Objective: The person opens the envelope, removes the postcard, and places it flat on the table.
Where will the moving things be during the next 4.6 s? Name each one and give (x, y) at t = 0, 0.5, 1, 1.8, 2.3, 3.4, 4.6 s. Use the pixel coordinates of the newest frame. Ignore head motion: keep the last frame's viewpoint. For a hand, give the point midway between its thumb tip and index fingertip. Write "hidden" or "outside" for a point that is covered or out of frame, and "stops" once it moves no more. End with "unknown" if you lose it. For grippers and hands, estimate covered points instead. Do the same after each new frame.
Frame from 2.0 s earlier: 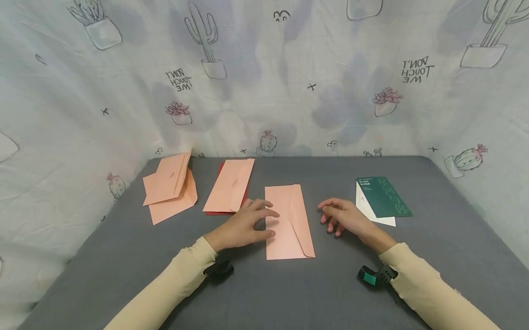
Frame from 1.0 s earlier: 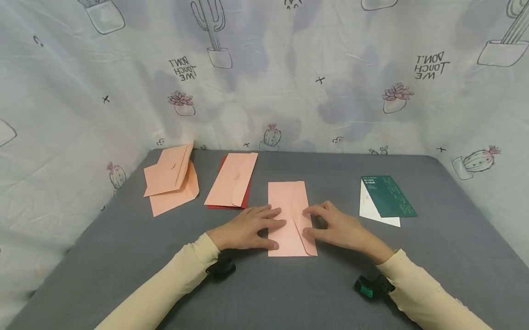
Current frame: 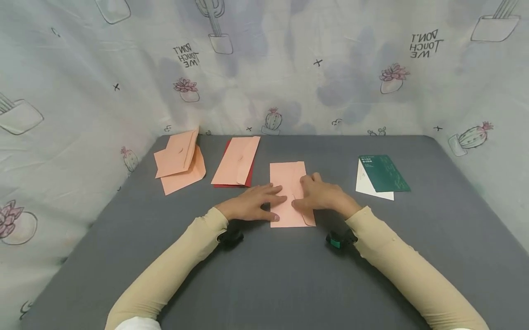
right hand: (295, 194) (296, 192) (297, 189) (306, 175) (314, 174) (306, 188) (303, 189)

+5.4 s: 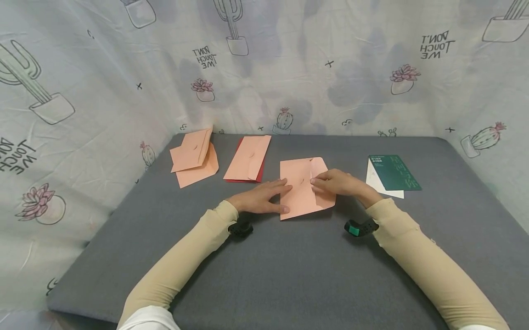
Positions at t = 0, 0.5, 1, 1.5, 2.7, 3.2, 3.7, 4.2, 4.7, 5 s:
right hand: (309, 184) (310, 188) (313, 188) (315, 187) (315, 186) (316, 183) (319, 178) (322, 176) (325, 173) (325, 173)

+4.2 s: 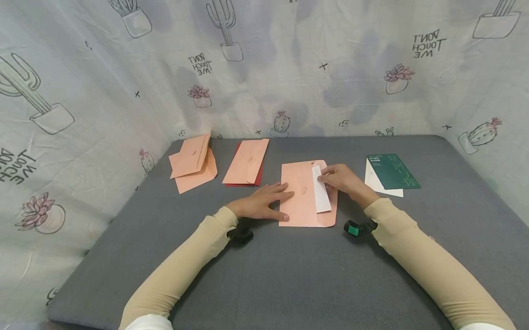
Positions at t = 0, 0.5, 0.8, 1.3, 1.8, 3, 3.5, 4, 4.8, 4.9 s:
white postcard: (320, 190) (321, 187) (322, 187) (324, 184) (326, 185) (328, 185) (329, 185) (330, 189) (335, 184) (336, 183)
right hand: (319, 177) (322, 174) (323, 174) (326, 171) (328, 169) (333, 167) (335, 168) (335, 171) (342, 165) (344, 163)

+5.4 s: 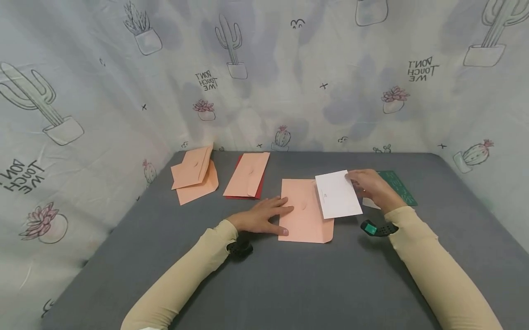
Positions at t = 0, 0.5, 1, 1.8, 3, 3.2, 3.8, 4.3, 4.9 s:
white postcard: (338, 194) (345, 187) (348, 182) (360, 177) (378, 175) (381, 176) (393, 177) (399, 183) (401, 185)
right hand: (346, 176) (355, 173) (360, 170) (373, 168) (396, 166) (399, 167) (414, 168) (419, 174) (422, 176)

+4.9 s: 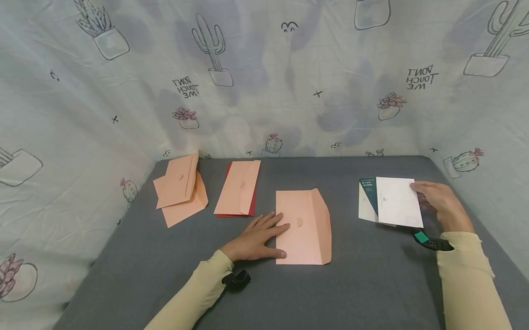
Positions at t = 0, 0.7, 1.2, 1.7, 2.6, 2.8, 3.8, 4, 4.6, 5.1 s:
right hand: (416, 184) (416, 189) (413, 191) (414, 192) (374, 178) (353, 184) (329, 197) (324, 203) (318, 210) (320, 211)

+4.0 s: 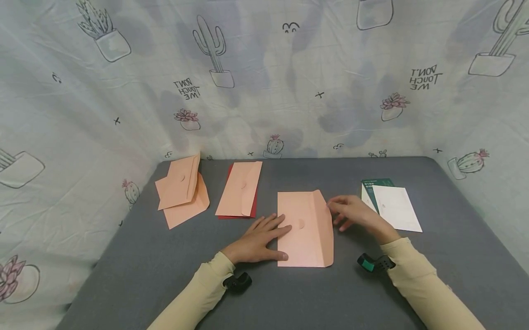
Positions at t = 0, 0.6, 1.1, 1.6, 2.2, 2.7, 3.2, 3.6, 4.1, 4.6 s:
peach envelope: (299, 228) (300, 228) (299, 227) (300, 223) (298, 217) (295, 213) (289, 211) (284, 205) (270, 194) (253, 182)

